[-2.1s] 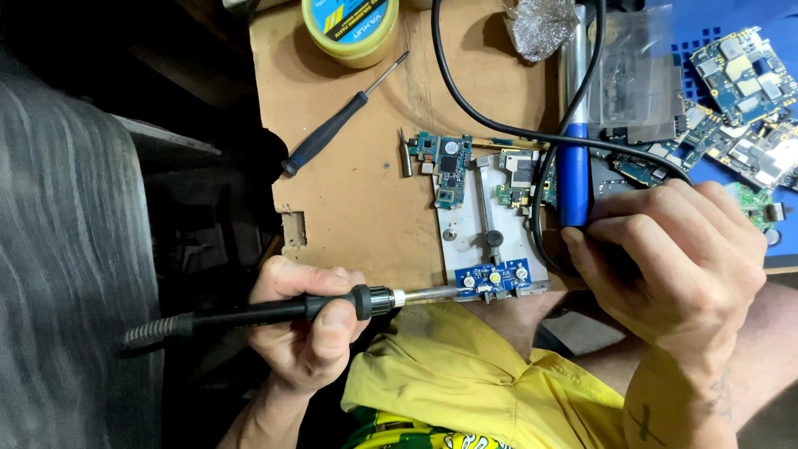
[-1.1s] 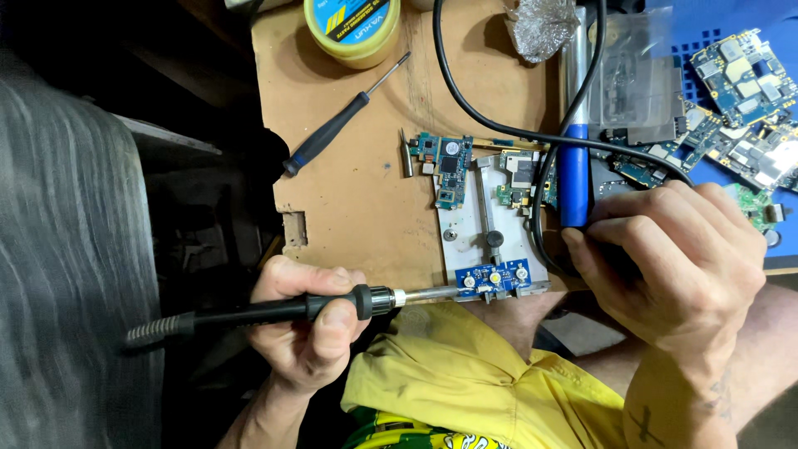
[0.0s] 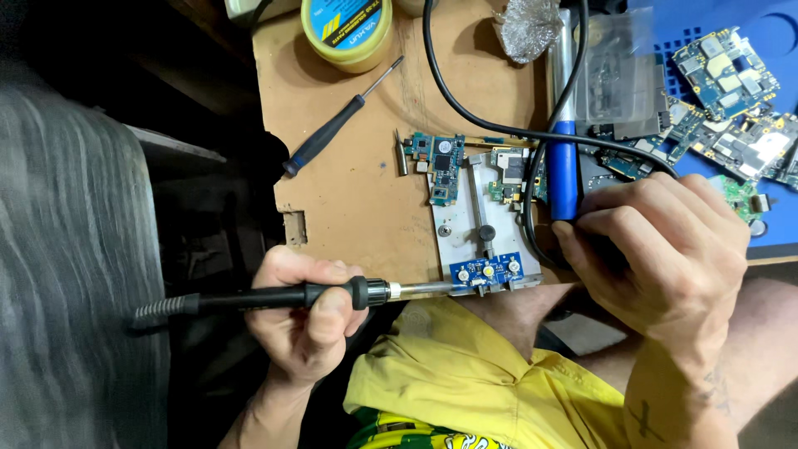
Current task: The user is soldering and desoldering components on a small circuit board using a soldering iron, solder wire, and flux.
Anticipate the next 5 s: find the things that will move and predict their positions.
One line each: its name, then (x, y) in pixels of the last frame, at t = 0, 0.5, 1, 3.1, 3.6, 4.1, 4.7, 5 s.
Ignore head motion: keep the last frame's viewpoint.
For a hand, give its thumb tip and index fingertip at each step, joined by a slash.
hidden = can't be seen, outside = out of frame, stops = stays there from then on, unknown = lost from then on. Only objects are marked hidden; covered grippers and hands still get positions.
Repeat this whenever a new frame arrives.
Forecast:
black soldering iron: (305, 296) (307, 296) (306, 296) (331, 279) (358, 288) (335, 289) (321, 293) (321, 292)
left hand: (338, 290)/(334, 281) (338, 290)/(334, 280) (340, 289)/(333, 281) (298, 289)/(304, 272) (324, 318)/(335, 279) (326, 318)/(319, 273) (302, 321)/(299, 280) (298, 321)/(301, 278)

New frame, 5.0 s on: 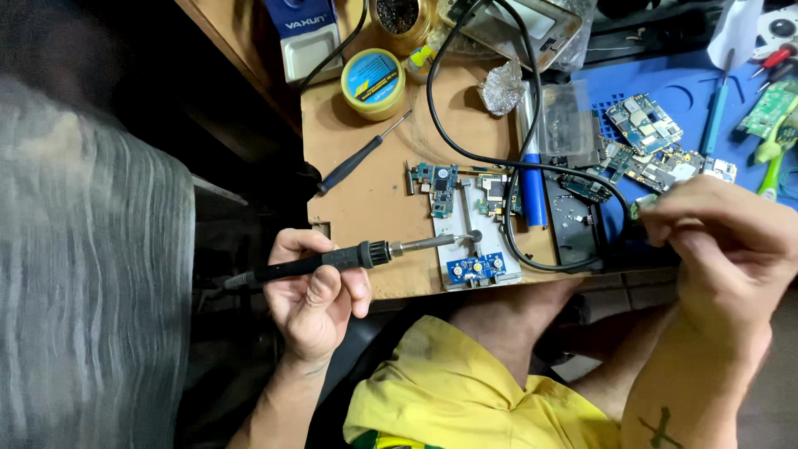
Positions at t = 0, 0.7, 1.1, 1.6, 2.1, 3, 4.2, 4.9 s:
left hand: (326, 273)/(328, 251) (311, 267)/(313, 254) (304, 275)/(309, 261) (300, 276)/(304, 260) (301, 279)/(308, 262) (312, 277)/(312, 258) (324, 283)/(314, 262) (322, 282)/(315, 261)
right hand: (678, 236)/(656, 218) (648, 208)/(603, 193) (649, 210)/(602, 194) (644, 212)/(598, 193) (645, 212)/(596, 194) (641, 212)/(593, 193) stops

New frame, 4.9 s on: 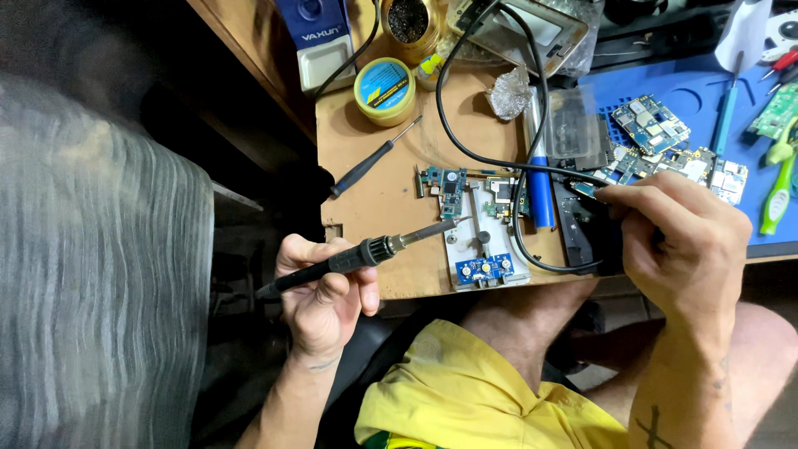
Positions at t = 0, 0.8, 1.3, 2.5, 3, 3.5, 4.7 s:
black soldering iron: (355, 257) (355, 255) (363, 257) (370, 254) (378, 264) (374, 261) (114, 386)
round brass tip cleaner: (410, 22) (410, 22) (410, 22) (410, 22) (410, 22) (410, 22) (345, 280)
left hand: (336, 281)/(329, 261) (336, 279)/(327, 258) (356, 280)/(343, 260) (363, 280)/(349, 270) (368, 278)/(365, 288) (366, 282)/(360, 282) (120, 356)/outside
right hand: (650, 212)/(604, 195) (651, 210)/(602, 196) (650, 212)/(603, 195) (651, 209)/(603, 195) (651, 213)/(602, 197) (654, 211)/(603, 199) (358, 312)/(342, 243)

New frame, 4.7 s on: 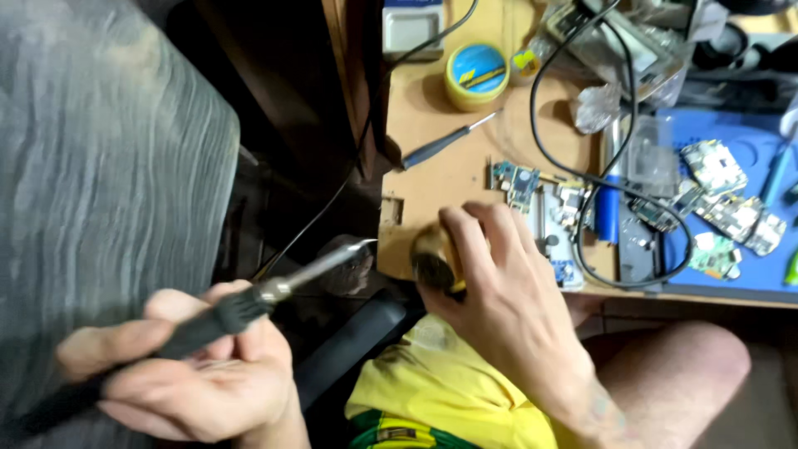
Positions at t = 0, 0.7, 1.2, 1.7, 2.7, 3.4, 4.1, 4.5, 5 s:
black soldering iron: (206, 328) (297, 356) (311, 342) (319, 348) (320, 337) (316, 332) (336, 327) (347, 317) (337, 313)
round brass tip cleaner: (436, 258) (426, 255) (426, 245) (425, 242) (426, 237) (428, 239) stops
left hand: (205, 296)/(106, 381) (307, 332)/(304, 310) (341, 327)/(328, 344) (337, 326)/(335, 341) (328, 336)/(325, 302) (359, 314)/(342, 344) (367, 311)/(364, 305) (366, 317)/(366, 328) (387, 292)/(376, 318)
right hand: (430, 292)/(440, 221) (411, 272)/(438, 205) (410, 269)/(437, 202) (406, 267)/(437, 202) (407, 269)/(431, 205) (418, 278)/(436, 204) stops

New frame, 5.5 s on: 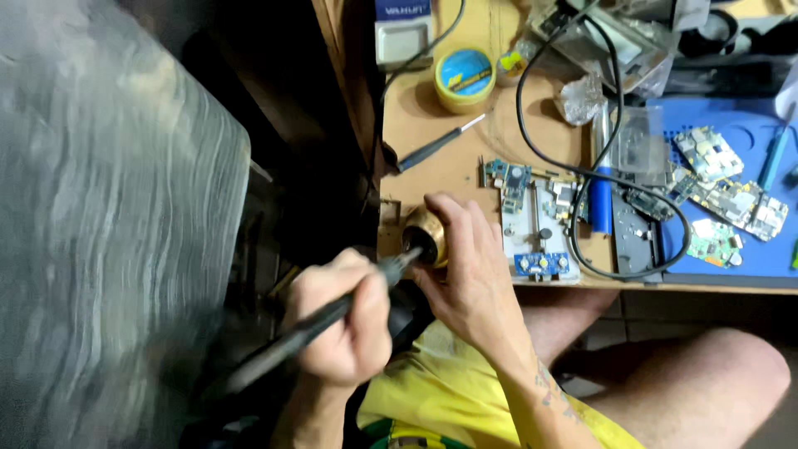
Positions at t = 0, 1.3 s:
black soldering iron: (337, 309) (268, 340)
left hand: (376, 288)/(374, 302) (232, 355)/(234, 351)

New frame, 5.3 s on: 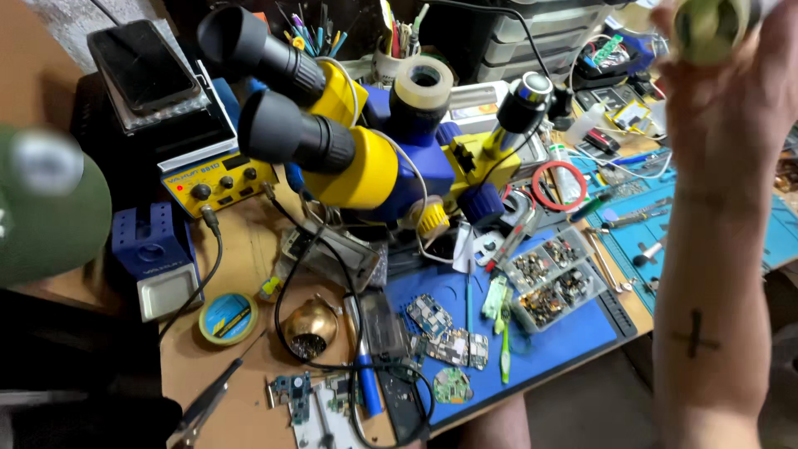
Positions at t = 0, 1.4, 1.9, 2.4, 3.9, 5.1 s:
black soldering iron: (193, 418) outside outside outside outside outside
white spool of solder wire: (713, 27) outside outside outside (434, 280) (434, 280)
left hand: (138, 438)/(178, 427) outside outside outside outside outside
right hand: (772, 18)/outside outside outside outside outside outside

